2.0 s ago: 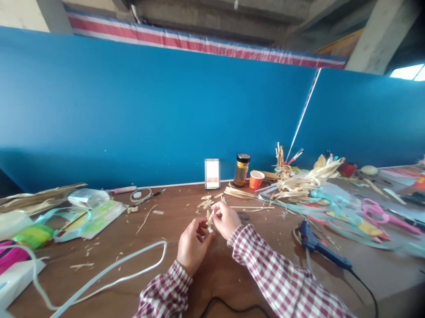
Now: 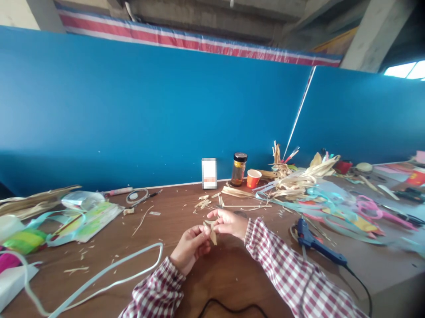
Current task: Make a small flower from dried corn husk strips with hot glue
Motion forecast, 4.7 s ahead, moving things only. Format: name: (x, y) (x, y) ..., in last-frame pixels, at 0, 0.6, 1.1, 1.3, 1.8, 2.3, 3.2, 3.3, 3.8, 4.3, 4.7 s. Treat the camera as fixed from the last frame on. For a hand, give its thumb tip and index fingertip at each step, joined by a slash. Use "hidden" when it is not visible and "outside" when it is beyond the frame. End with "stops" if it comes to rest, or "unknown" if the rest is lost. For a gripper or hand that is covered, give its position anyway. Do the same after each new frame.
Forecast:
blue hot glue gun: (311, 240) (311, 240) (311, 240) (311, 240) (311, 240) (308, 237) (323, 225) (321, 225) (336, 209) (326, 222) (312, 239)
corn husk flower piece: (211, 232) (208, 225) (211, 234) (214, 238) (215, 241) (209, 239) stops
tape roll: (297, 232) (297, 232) (297, 232) (297, 232) (297, 232) (297, 232) (306, 209) (304, 212) (312, 232) (311, 239) (311, 239)
left hand: (210, 229)/(210, 233) (204, 225)/(204, 223) (213, 237)/(212, 233) (215, 240)/(217, 236) (213, 241)/(216, 241) (213, 239)/(213, 236) stops
right hand: (213, 229)/(208, 218) (211, 225)/(215, 222) (217, 229)/(216, 225) (218, 228)/(218, 225) (256, 243)/(254, 239) (323, 248)/(315, 236) (336, 234)/(330, 222) (334, 234)/(328, 222) (343, 223)/(336, 219) (333, 230)/(328, 232) (315, 250)/(314, 242)

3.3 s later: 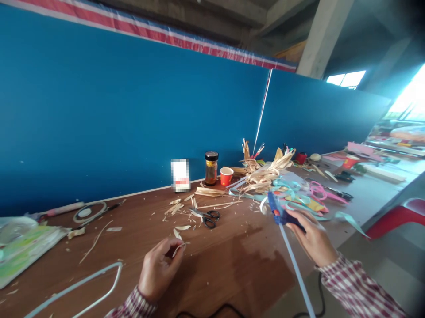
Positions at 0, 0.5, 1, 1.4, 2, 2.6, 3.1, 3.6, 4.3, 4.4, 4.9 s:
blue hot glue gun: (281, 215) (292, 198) (285, 211) (275, 228) (286, 209) (225, 238) (222, 239) stops
tape roll: (266, 205) (271, 224) (266, 232) stops
left hand: (183, 248)/(184, 246) (183, 247)/(183, 245) (184, 248)/(183, 246) (184, 247)/(184, 245) (183, 248)/(184, 245) (177, 248)/(183, 245) (177, 239)/(179, 236) (180, 246)/(183, 242) (182, 248)/(185, 245) stops
right hand: (291, 221)/(286, 211) (297, 210)/(292, 207) (289, 218)/(287, 220) (277, 238)/(277, 230) (284, 220)/(283, 221) (231, 241)/(219, 249) (231, 240)/(219, 252) (231, 241)/(217, 252) (228, 244)/(219, 255) (228, 245)/(220, 257) (228, 244)/(224, 258)

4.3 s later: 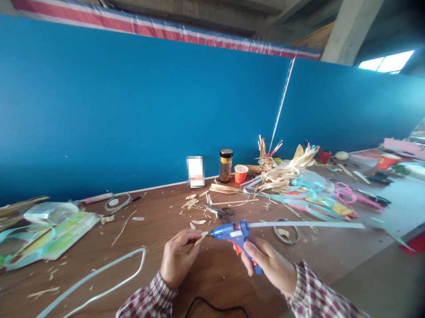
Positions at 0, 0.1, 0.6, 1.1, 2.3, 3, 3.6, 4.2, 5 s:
blue hot glue gun: (238, 237) (238, 237) (239, 236) (239, 235) (239, 235) (240, 235) (240, 234) (241, 234) (291, 229)
right hand: (245, 241)/(235, 251) (245, 241)/(236, 252) (245, 241)/(241, 254) (246, 240)/(240, 253) (246, 239)/(241, 252) (247, 240)/(242, 253) (246, 238)/(241, 252) (248, 238)/(242, 251) (305, 235)/(301, 229)

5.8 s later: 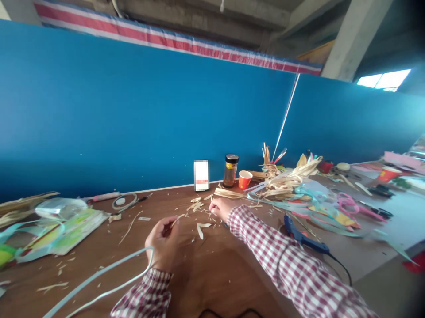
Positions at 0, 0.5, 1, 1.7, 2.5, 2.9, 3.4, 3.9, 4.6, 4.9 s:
corn husk flower piece: (179, 217) (189, 223) (202, 231) stops
corn husk petal: (204, 224) (204, 222) (213, 224) (205, 235) stops
left hand: (179, 222)/(176, 218) (188, 227)/(187, 223) (199, 231)/(200, 229) (199, 234)/(201, 234) stops
right hand: (213, 209)/(211, 212) (207, 223)/(207, 223) (211, 218)/(212, 222) (206, 232)/(205, 234) (206, 233)/(205, 236) (206, 233)/(205, 236) (206, 233)/(205, 236) (206, 234)/(205, 236) (207, 233)/(205, 235) (204, 235)/(205, 234)

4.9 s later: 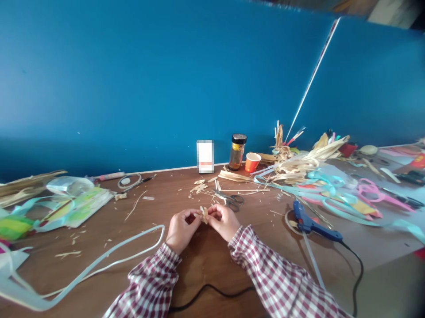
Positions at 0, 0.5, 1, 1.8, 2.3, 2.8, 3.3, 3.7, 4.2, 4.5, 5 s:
right hand: (205, 216)/(206, 216) (203, 220)/(207, 215) (207, 215)/(210, 210) (206, 218)/(207, 212) (214, 214)/(210, 216) (214, 215)/(209, 215) (213, 215)/(206, 208) (212, 213)/(206, 209) (212, 215)/(205, 204) (212, 215)/(205, 210) (212, 215)/(205, 212)

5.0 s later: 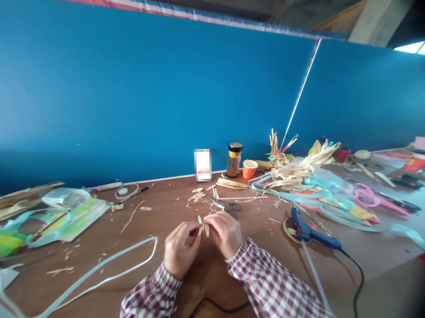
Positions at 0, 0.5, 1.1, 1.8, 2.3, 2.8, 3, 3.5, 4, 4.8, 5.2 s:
corn husk flower piece: (203, 227) (201, 219) (194, 217) (193, 215) (184, 212) (183, 212) (182, 211) (184, 213) (191, 216) stops
left hand: (199, 232)/(203, 227) (202, 224)/(203, 226) (196, 220)/(194, 222) (197, 219)/(194, 221) (188, 215)/(186, 218) (188, 216)/(185, 218) (186, 215)/(183, 217) (189, 217)/(187, 219) (196, 220)/(193, 222) stops
right hand: (209, 224)/(203, 222) (205, 226)/(205, 217) (205, 233)/(204, 229) (208, 222)/(205, 223) (204, 236)/(205, 236) (209, 236)/(209, 237) (207, 234)/(207, 235) (219, 209)/(217, 212) (205, 225)/(202, 230) stops

